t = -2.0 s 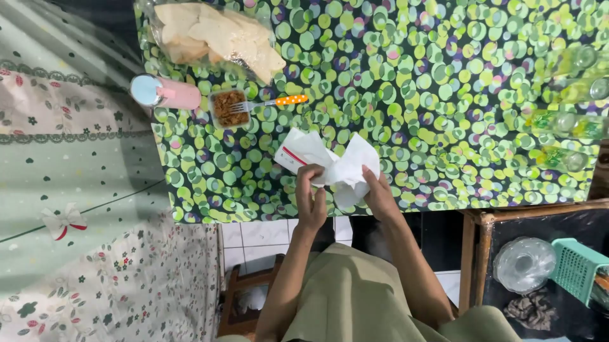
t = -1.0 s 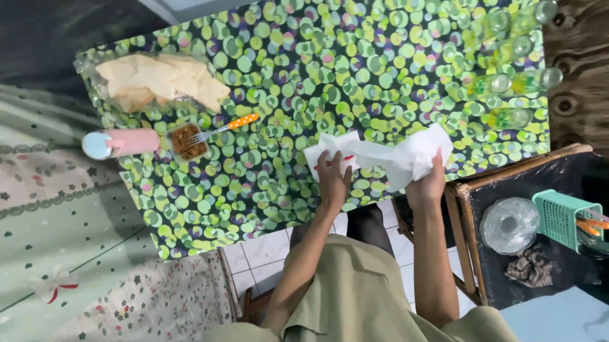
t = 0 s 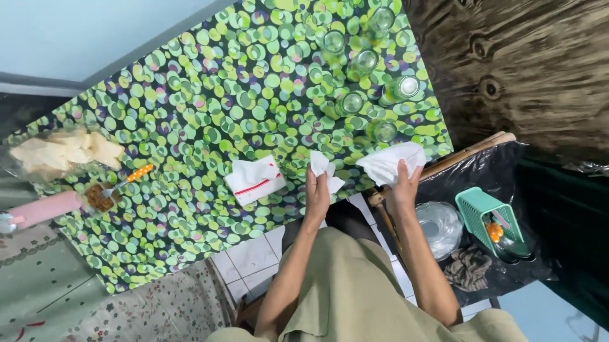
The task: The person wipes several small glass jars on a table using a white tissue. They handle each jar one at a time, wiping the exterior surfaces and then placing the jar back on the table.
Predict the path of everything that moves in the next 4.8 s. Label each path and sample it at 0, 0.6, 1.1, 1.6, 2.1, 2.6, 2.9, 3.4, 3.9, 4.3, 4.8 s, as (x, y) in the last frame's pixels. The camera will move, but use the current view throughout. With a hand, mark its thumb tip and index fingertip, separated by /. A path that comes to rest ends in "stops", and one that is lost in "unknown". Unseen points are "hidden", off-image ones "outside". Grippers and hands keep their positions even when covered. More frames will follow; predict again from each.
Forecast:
white tissue: (392, 162) (381, 168) (368, 169) (372, 176) (361, 162) (378, 169) (387, 143) (396, 139) (385, 165) (379, 185) (394, 188)
glass jar with yellow-green print: (381, 132) (381, 132) (381, 132) (381, 132) (381, 132) (381, 132) (373, 149) (377, 153) (377, 170) (372, 169) (375, 177)
left hand: (323, 173)/(318, 156) (347, 157)/(349, 158) (351, 168)/(351, 165) (345, 165)/(351, 169) (355, 167)/(355, 154) (373, 173)/(377, 166) (382, 153)/(372, 121) (392, 155)/(381, 138) (376, 146)/(389, 153) (353, 150)/(378, 154) (360, 157)/(387, 161)
right hand: (399, 162)/(417, 156) (389, 158)/(383, 154) (373, 165)/(370, 158) (378, 162)/(375, 167) (364, 174)/(375, 156) (382, 169)/(382, 160) (384, 146)/(392, 136) (394, 142)/(396, 134) (379, 178)/(374, 172) (378, 200)/(374, 191) (388, 193)/(391, 182)

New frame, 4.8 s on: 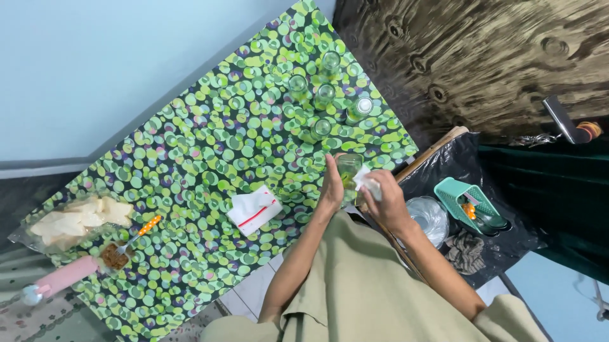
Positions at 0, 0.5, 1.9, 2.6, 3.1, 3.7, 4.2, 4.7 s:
white tissue: (367, 181) (359, 171) (360, 173) (366, 182) (363, 161) (364, 171) (350, 184) (350, 201)
glass jar with yellow-green print: (348, 173) (350, 182) (345, 185) (345, 183) (347, 176) (345, 173) (332, 165) (329, 166)
left hand: (328, 155)/(357, 157) (332, 159)/(359, 164) (352, 158)/(352, 159) (360, 166)/(343, 157) (355, 160)/(356, 158) (354, 160)/(348, 155) (318, 153)/(334, 144) (321, 154)/(326, 148)
right hand: (363, 187)/(364, 177) (363, 180)/(361, 163) (356, 177)/(356, 167) (363, 183)/(364, 175) (359, 160)/(361, 154) (362, 171)/(358, 159) (354, 182)/(348, 173) (346, 207)/(342, 196)

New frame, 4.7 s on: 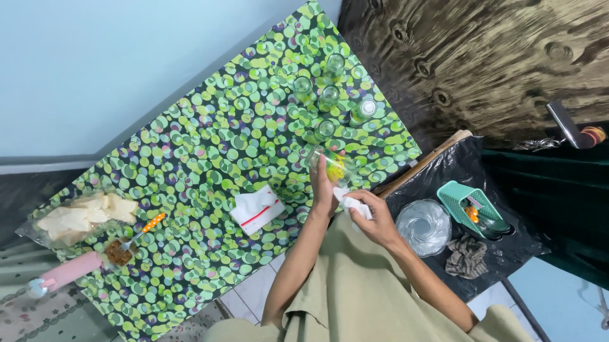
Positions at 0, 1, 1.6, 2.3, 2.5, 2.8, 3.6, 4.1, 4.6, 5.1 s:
white tissue: (353, 202) (333, 163) (327, 166) (327, 163) (329, 164) (332, 165) (330, 180) (328, 186) (331, 187) (345, 179)
glass jar with yellow-green print: (332, 167) (342, 173) (337, 176) (337, 171) (341, 173) (345, 175) (340, 182) (341, 186) (344, 188) (329, 183)
left hand: (324, 155)/(329, 149) (332, 158)/(350, 159) (333, 160)/(338, 164) (347, 162)/(328, 156) (351, 164)/(329, 153) (331, 162)/(329, 154) (332, 195)/(335, 166) (333, 200)/(335, 170) (335, 200)/(338, 171) (326, 197)/(322, 170)
right hand: (349, 208)/(345, 197) (356, 192)/(350, 191) (352, 193)/(350, 191) (348, 191)/(347, 191) (347, 193)/(350, 192) (353, 191)/(353, 191) (349, 190)/(344, 187) (362, 196)/(355, 196) (365, 196)/(357, 195) (366, 187)/(351, 182)

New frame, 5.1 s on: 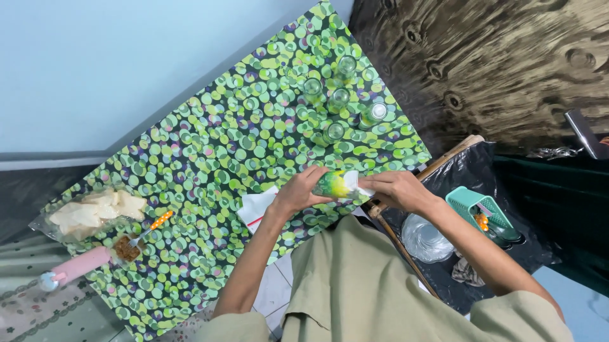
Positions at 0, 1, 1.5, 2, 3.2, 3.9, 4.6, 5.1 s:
white tissue: (353, 182) (374, 172) (373, 172) (384, 164) (372, 144) (373, 147) (346, 171) (353, 159)
glass jar with yellow-green print: (337, 185) (337, 177) (357, 158) (370, 151) hidden (371, 155) stops
glass jar with yellow-green print: (333, 132) (333, 132) (333, 132) (333, 132) (347, 149) (346, 154) (345, 155) (344, 164)
left hand: (334, 200)/(330, 172) (338, 193)/(326, 169) (354, 168)/(343, 155) (368, 164)/(368, 146) (342, 151)/(337, 142) (356, 170)/(344, 151) (332, 154)/(337, 149) (330, 149)/(333, 146)
right hand: (374, 191)/(360, 186) (380, 169)/(386, 160) (366, 155)/(363, 152) (378, 152)/(376, 146) (354, 156)/(353, 132) (385, 150)/(383, 137) (351, 171)/(348, 164) (357, 159)/(358, 151)

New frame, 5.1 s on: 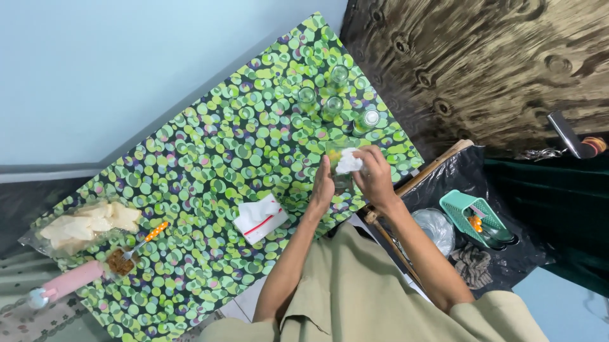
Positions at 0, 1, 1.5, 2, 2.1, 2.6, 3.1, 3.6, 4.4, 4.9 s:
white tissue: (348, 161) (349, 172) (338, 165) (355, 154) (344, 163) (352, 167) (348, 176) (347, 177) (337, 185) (339, 185)
glass jar with yellow-green print: (340, 167) (336, 163) (335, 176) (339, 174) (335, 171) (336, 166) (334, 170) (334, 178) (328, 168) (329, 168)
left hand: (326, 153)/(329, 150) (343, 157)/(340, 152) (325, 154)/(334, 151) (339, 146)/(325, 147) (334, 142)/(325, 145) (322, 145)/(330, 141) (337, 156)/(335, 160) (337, 159)/(341, 162) (337, 149)/(321, 154) (319, 155)/(333, 155)
right hand: (352, 162)/(353, 154) (348, 172)/(350, 159) (349, 164)/(335, 159) (355, 156)/(354, 151) (346, 167)/(343, 159) (349, 170)/(348, 165) (349, 178)/(346, 172) (349, 180)/(345, 170) (341, 187)/(335, 180) (341, 185)/(337, 179)

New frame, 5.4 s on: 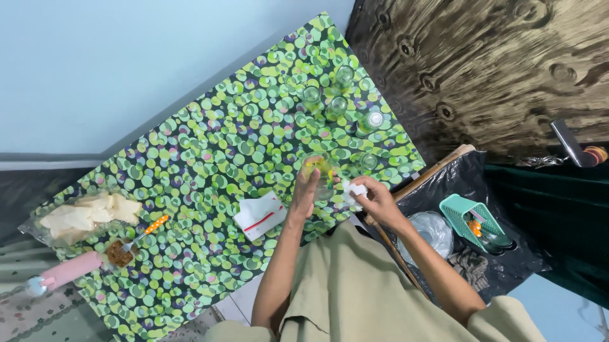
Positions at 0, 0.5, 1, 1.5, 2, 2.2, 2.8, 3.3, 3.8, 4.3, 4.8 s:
white tissue: (355, 192) (347, 185) (341, 191) (344, 194) (339, 183) (338, 182) (331, 185) (331, 185) (330, 187) (331, 186) (326, 188)
glass jar with yellow-green print: (321, 176) (342, 183) (344, 189) (345, 190) (341, 181) (341, 180) (341, 185) (342, 186) (340, 188) (341, 185) (334, 188)
left hand: (321, 164)/(325, 156) (344, 200)/(348, 166) (340, 205)/(343, 175) (344, 209)/(345, 173) (315, 171)/(327, 173) (311, 172)/(324, 173) (315, 175)/(327, 176) (315, 173)/(329, 174) (311, 181)/(326, 176) (312, 176)/(325, 175) (304, 181)/(319, 179)
right hand: (353, 196)/(351, 188) (363, 189)/(343, 188) (355, 194)/(347, 193) (354, 197)/(348, 195) (354, 188)/(353, 185) (363, 189)/(352, 188) (351, 193)/(334, 187) (352, 198)/(335, 194) (343, 194)/(337, 199) (358, 194)/(339, 186) (345, 194)/(334, 190)

